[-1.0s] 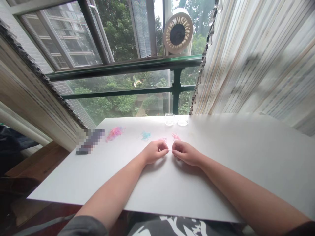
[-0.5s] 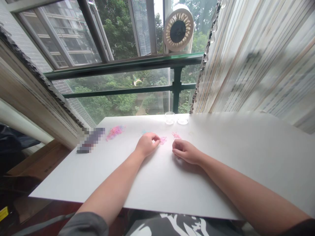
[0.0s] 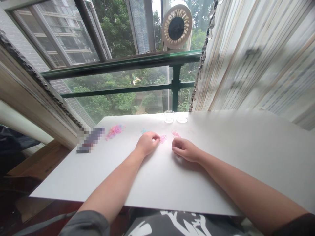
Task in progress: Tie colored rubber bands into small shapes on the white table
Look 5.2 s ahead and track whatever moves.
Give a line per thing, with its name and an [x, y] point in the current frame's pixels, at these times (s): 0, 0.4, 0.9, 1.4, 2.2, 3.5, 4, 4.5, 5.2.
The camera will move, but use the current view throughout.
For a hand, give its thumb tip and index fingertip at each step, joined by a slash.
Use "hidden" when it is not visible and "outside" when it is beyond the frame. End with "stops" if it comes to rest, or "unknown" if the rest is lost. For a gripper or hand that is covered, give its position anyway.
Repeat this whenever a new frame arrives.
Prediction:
small bunch of purple rubber bands: hidden hidden hidden hidden hidden [122, 126] [161, 139] [155, 139] [145, 138]
left hand: [159, 140]/[160, 140] [156, 138]/[157, 138] [136, 135]/[132, 131] [133, 134]/[124, 129] [131, 132]/[124, 130] [126, 127]/[124, 123] [163, 141]/[164, 141] [169, 149]/[172, 149] [138, 132]/[136, 128]

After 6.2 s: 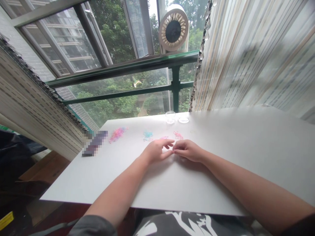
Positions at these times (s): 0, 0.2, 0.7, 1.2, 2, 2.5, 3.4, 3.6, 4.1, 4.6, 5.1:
left hand: [172, 151]/[175, 142] [176, 153]/[180, 149] [172, 151]/[174, 151] [171, 153]/[173, 152] stops

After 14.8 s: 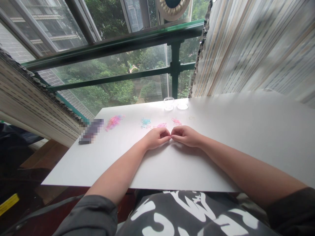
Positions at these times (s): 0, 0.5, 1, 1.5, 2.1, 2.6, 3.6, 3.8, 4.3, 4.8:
left hand: [170, 138]/[170, 139] [170, 138]/[170, 138] [170, 138]/[169, 138] [168, 136]/[167, 137] [144, 124]/[144, 125] [140, 124]/[140, 124] [145, 125]/[147, 124] [149, 126]/[150, 125] [151, 126]/[152, 128] [160, 129]/[161, 130]

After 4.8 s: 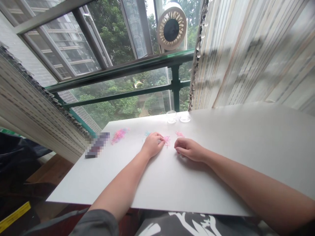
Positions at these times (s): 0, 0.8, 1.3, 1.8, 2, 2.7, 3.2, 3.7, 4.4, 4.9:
left hand: [164, 142]/[165, 143] [164, 143]/[166, 142] [162, 141]/[163, 141] [159, 140]/[161, 139] [160, 141]/[162, 141] [162, 140]/[162, 141] [161, 140]/[161, 142] [170, 147]/[170, 149] [163, 141]/[164, 142] [165, 142]/[167, 142]

